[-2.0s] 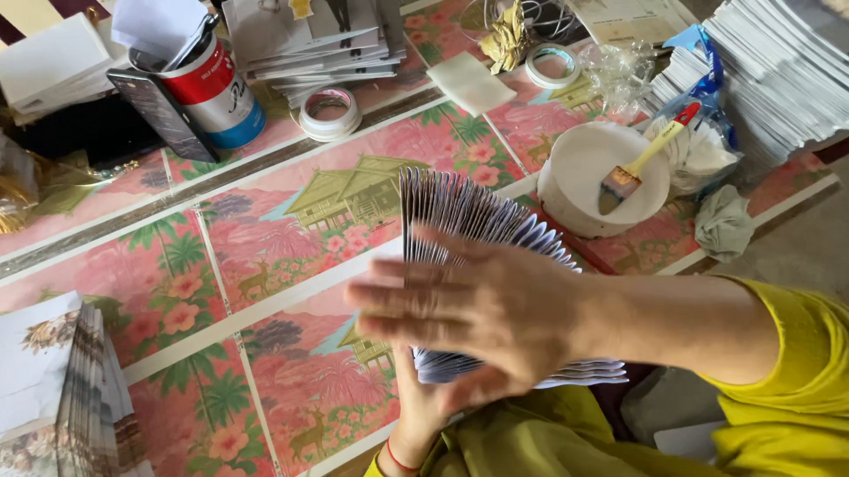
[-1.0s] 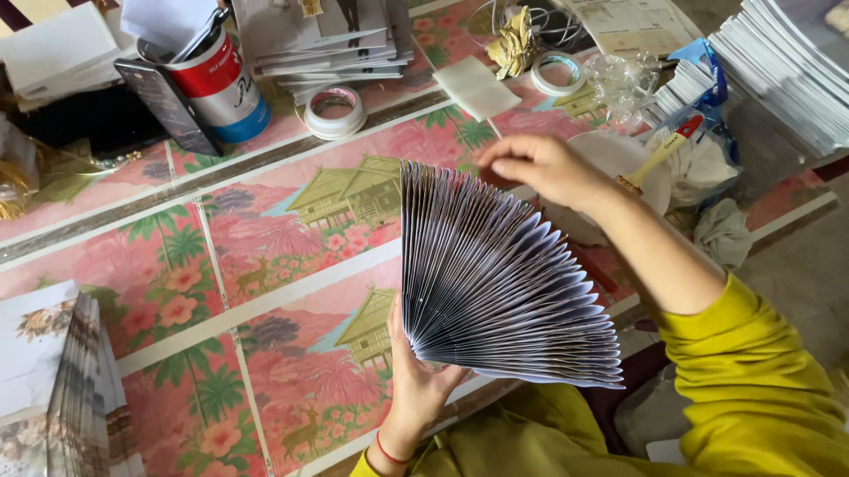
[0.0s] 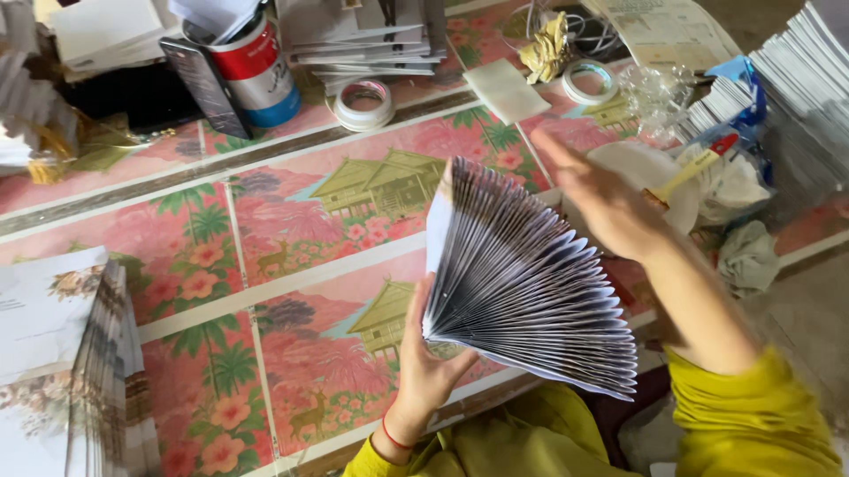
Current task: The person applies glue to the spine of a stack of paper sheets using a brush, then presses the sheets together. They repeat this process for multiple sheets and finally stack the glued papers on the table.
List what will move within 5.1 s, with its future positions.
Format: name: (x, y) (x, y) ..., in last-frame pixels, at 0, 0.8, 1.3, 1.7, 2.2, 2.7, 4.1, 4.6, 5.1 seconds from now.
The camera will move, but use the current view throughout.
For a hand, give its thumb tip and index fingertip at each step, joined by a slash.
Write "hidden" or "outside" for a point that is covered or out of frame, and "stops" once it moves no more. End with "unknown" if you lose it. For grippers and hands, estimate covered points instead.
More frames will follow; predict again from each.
stack of white floral-printed envelopes: (511, 285) (502, 301) (467, 351) (430, 296) (461, 341) (448, 306) (416, 264) (430, 305) (428, 301)
left hand: (480, 349)/(423, 290) (469, 343)/(470, 329) (415, 406)/(345, 323) (407, 377)/(381, 346) (431, 394)/(372, 315) (414, 387)/(387, 326) (463, 348)/(439, 294) (444, 332)/(412, 285) (370, 309)/(328, 295)
right hand: (557, 184)/(534, 145) (560, 338)/(521, 277) (552, 355)/(533, 319) (498, 330)/(511, 283) (514, 366)/(502, 359) (494, 338)/(513, 310) (445, 320)/(438, 281) (448, 257)/(442, 217) (477, 298)/(493, 267)

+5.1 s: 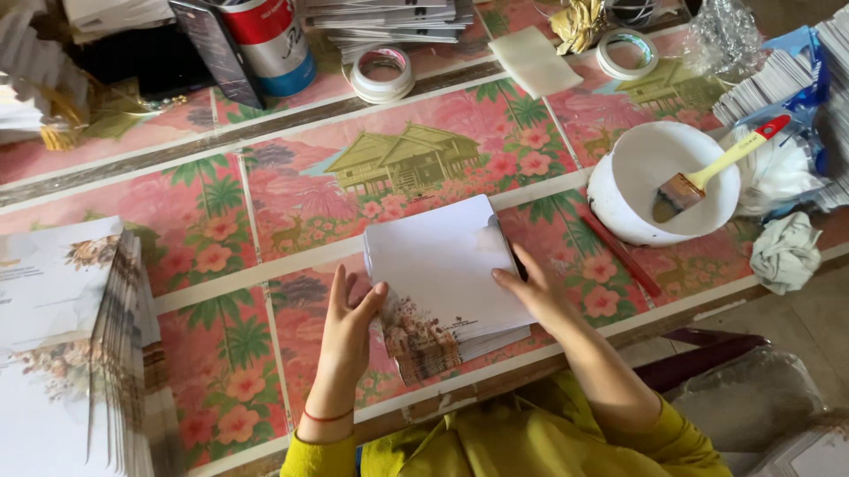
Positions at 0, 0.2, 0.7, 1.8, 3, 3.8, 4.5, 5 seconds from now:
stack of white floral-printed envelopes: (444, 285) (446, 291) (471, 297) (483, 317) (465, 283) (508, 305) (511, 325) (517, 329)
left hand: (386, 292)/(343, 275) (408, 310)/(380, 272) (438, 356)/(367, 277) (439, 356)/(404, 302) (461, 327)/(436, 280) (459, 356)/(469, 280) (488, 391)/(400, 285) (480, 387)/(395, 292)
right hand: (495, 283)/(512, 252) (501, 296)/(515, 253) (520, 318)/(517, 278) (517, 351)/(503, 328) (487, 264)/(481, 225) (573, 329)/(616, 242) (573, 356)/(599, 252) (609, 353)/(622, 253)

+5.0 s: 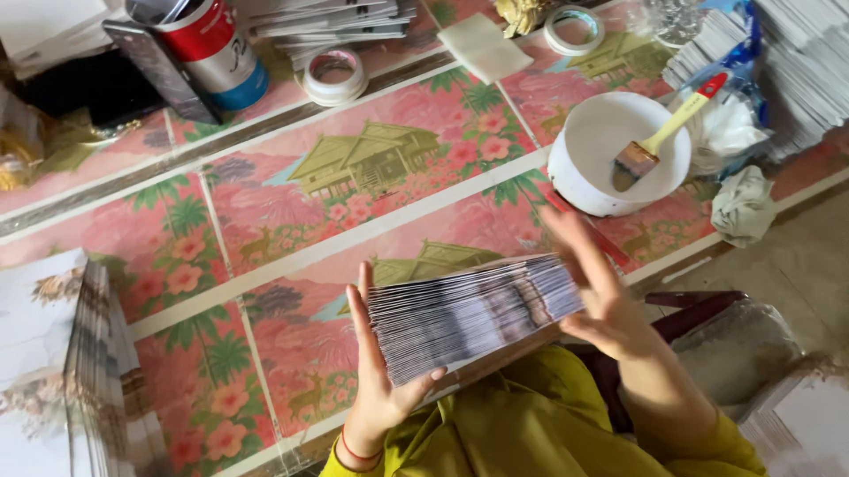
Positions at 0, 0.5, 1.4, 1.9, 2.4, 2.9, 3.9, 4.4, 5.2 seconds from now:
stack of white floral-printed envelopes: (471, 315) (450, 308) (450, 299) (452, 298) (439, 300) (440, 298) (446, 298) (463, 301) (441, 274)
left hand: (443, 377)/(350, 294) (402, 396)/(378, 291) (375, 299)/(386, 284) (384, 282)/(385, 274) (375, 315)/(391, 293) (364, 312)/(390, 290) (410, 304)/(407, 268) (431, 323)/(453, 308) (387, 383)/(348, 276)
right hand: (560, 328)/(564, 231) (471, 366)/(486, 288) (467, 362)/(480, 290) (471, 370)/(468, 302) (458, 351)/(446, 288) (459, 345)/(423, 289) (462, 350)/(415, 315) (487, 369)/(460, 356) (456, 327)/(429, 287)

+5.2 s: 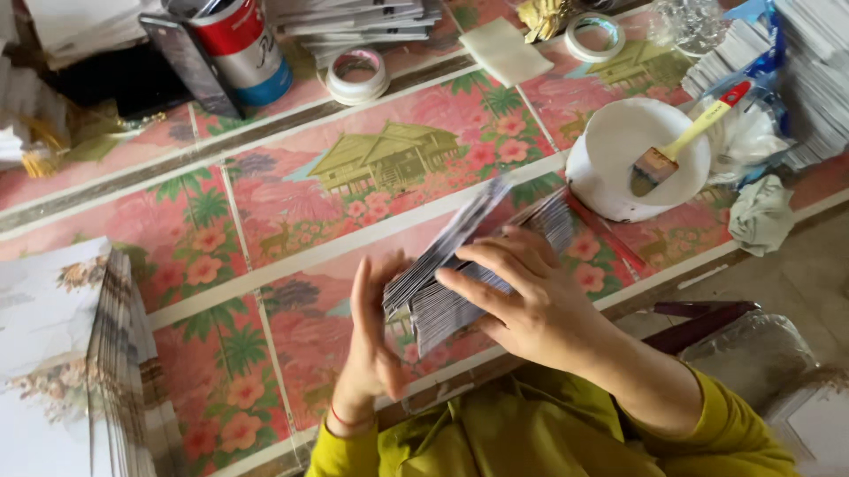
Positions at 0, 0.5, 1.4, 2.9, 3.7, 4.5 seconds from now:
stack of white floral-printed envelopes: (464, 265) (477, 290) (486, 330) (432, 303) (472, 277) (485, 285)
crumpled pale grey-green cloth: (761, 215) (761, 215) (761, 215) (761, 215) (419, 303) (364, 443)
left hand: (411, 371)/(372, 264) (425, 371)/(367, 280) (448, 378)/(372, 291) (418, 364)/(414, 346) (447, 340)/(437, 333) (451, 343)/(441, 330)
right hand: (475, 319)/(453, 277) (528, 301)/(553, 190) (552, 289)/(532, 263) (762, 192)/(795, 170) (390, 399)/(372, 399) (366, 414)/(347, 419)

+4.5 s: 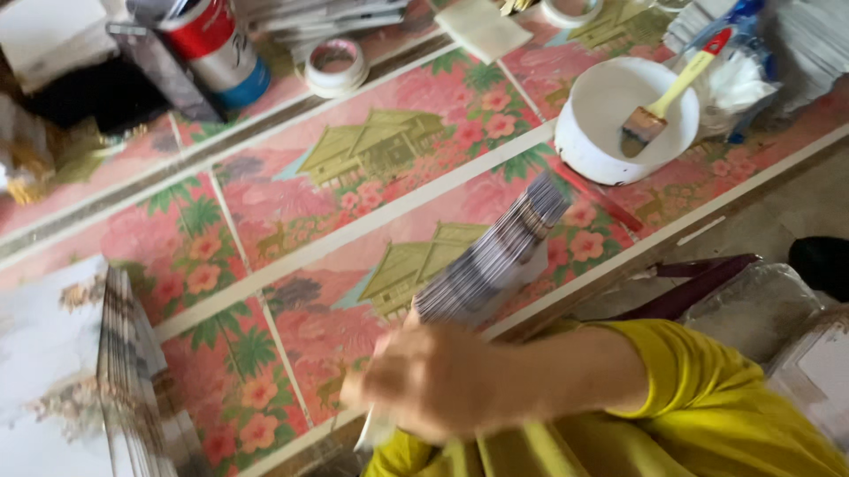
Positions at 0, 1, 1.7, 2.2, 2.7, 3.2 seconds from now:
stack of white floral-printed envelopes: (484, 265) (464, 314) (438, 314) (425, 287) (407, 288) (414, 278)
crumpled pale grey-green cloth: (375, 427) (535, 171) stops
left hand: (456, 326)/(445, 314) (453, 366)/(401, 313) (399, 318)/(335, 274) (389, 250)/(351, 238) (344, 205)/(352, 225) (361, 216)/(363, 225)
right hand: (374, 397)/(355, 405) (494, 306)/(483, 242) (485, 308)/(501, 313) (448, 266)/(467, 277) (444, 264)/(453, 264) (447, 265)/(464, 262)

